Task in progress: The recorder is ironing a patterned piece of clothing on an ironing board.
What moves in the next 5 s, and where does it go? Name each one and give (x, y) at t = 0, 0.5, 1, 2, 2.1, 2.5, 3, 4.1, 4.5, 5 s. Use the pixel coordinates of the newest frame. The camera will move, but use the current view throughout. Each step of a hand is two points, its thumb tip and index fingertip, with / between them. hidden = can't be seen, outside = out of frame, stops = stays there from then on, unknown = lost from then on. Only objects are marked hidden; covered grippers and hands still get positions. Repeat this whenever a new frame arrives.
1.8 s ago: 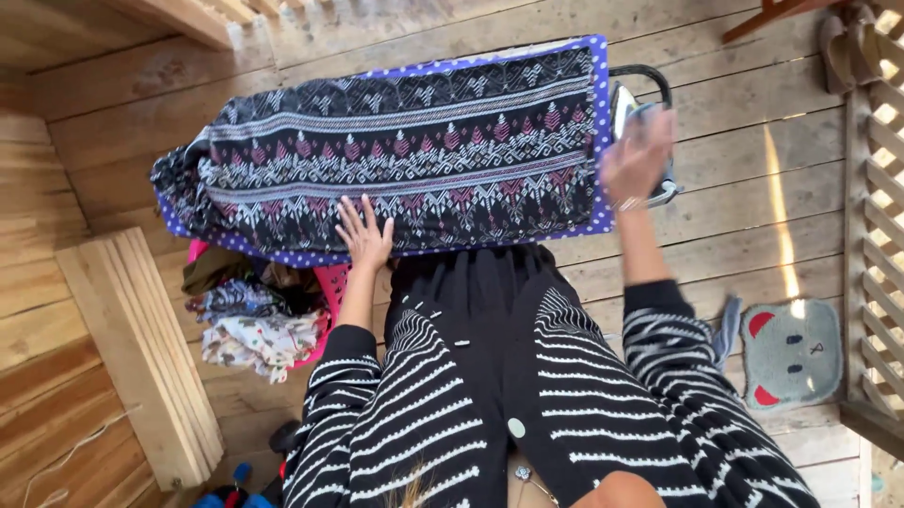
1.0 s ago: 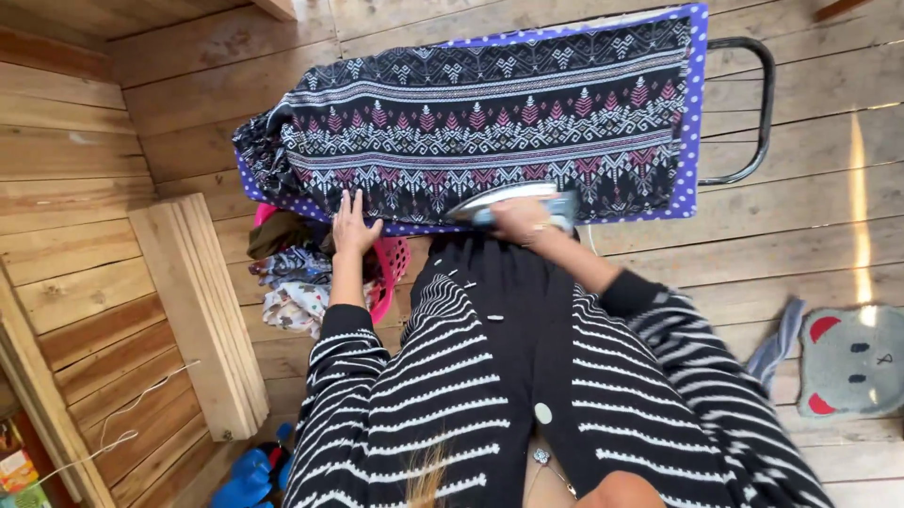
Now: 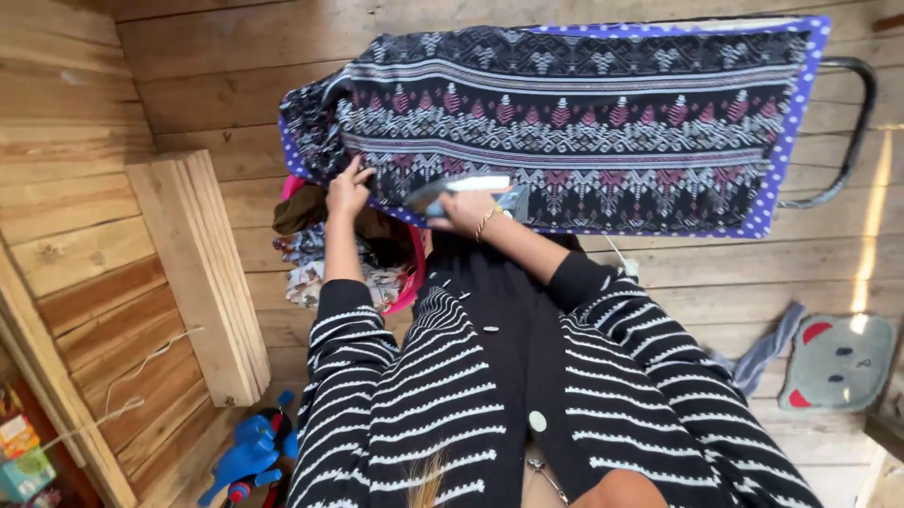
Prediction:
blue and white clothes iron: (460, 200) (686, 181) (630, 172) (765, 179) (757, 203) (752, 175) (788, 110) (802, 35) (776, 29) (681, 73)
left hand: (359, 184)/(362, 152) (384, 179)/(369, 153) (467, 171)/(419, 138) (492, 178)/(435, 139) (493, 179)/(435, 141) (495, 179)/(441, 140) (495, 171)/(438, 132) (492, 162)/(441, 123) (492, 164)/(444, 123) (486, 164)/(450, 131)
right hand: (430, 222)/(448, 201) (700, 160)/(709, 180) (620, 164)/(634, 161) (736, 204)/(762, 189) (737, 239)/(743, 208) (720, 201)/(733, 187) (790, 87)/(804, 111) outside/(847, 14) outside/(809, 16) (664, 61)/(683, 66)

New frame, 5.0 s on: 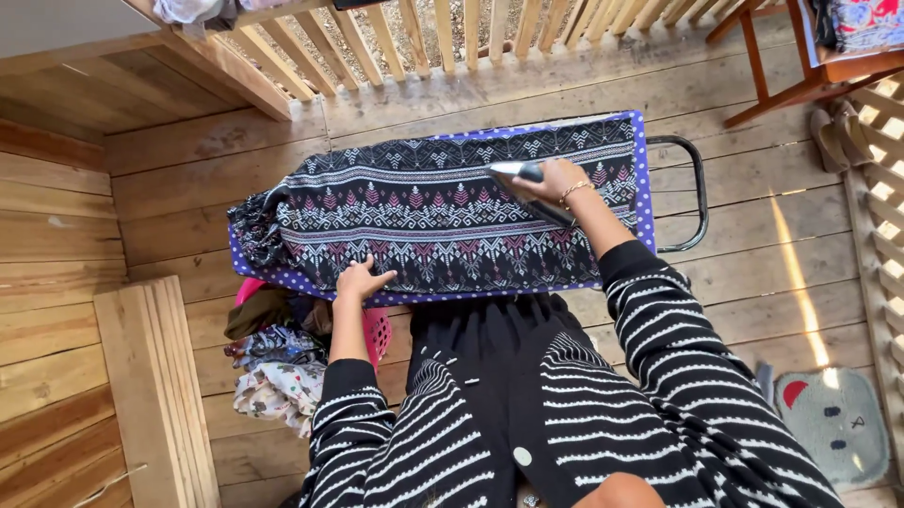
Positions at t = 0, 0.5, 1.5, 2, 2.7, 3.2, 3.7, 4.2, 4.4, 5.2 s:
blue and white clothes iron: (534, 188) (534, 229) (487, 273) (504, 216) (521, 151) (446, 143) (579, 127) (595, 127) (571, 136) (604, 227)
left hand: (398, 275)/(368, 251) (391, 304)/(367, 293) (387, 298)/(373, 283) (397, 300)/(372, 257) (398, 302)/(372, 256) (393, 292)/(371, 254) (391, 294)/(369, 255) (397, 291)/(369, 254) (398, 288)/(365, 252) (395, 286)/(355, 247)
right hand: (514, 182)/(538, 182) (521, 212)/(551, 223) (469, 278)/(496, 266) (484, 222)/(511, 203) (503, 144)/(534, 132) (423, 147)/(447, 130) (565, 109)/(587, 111) (569, 123)/(600, 118) (555, 126)/(587, 127) (603, 209)/(621, 222)

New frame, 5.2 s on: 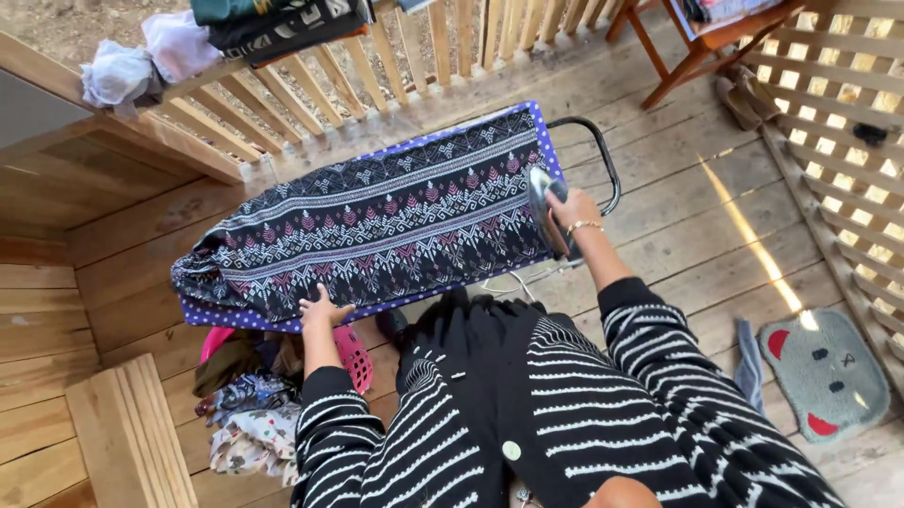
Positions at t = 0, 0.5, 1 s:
blue and white clothes iron: (549, 209) (515, 234) (431, 262)
left hand: (361, 306)/(316, 275) (353, 310)/(306, 282) (311, 326)/(294, 306)
right hand: (543, 192)/(565, 201) (502, 236)/(515, 224) (412, 274)/(433, 262)

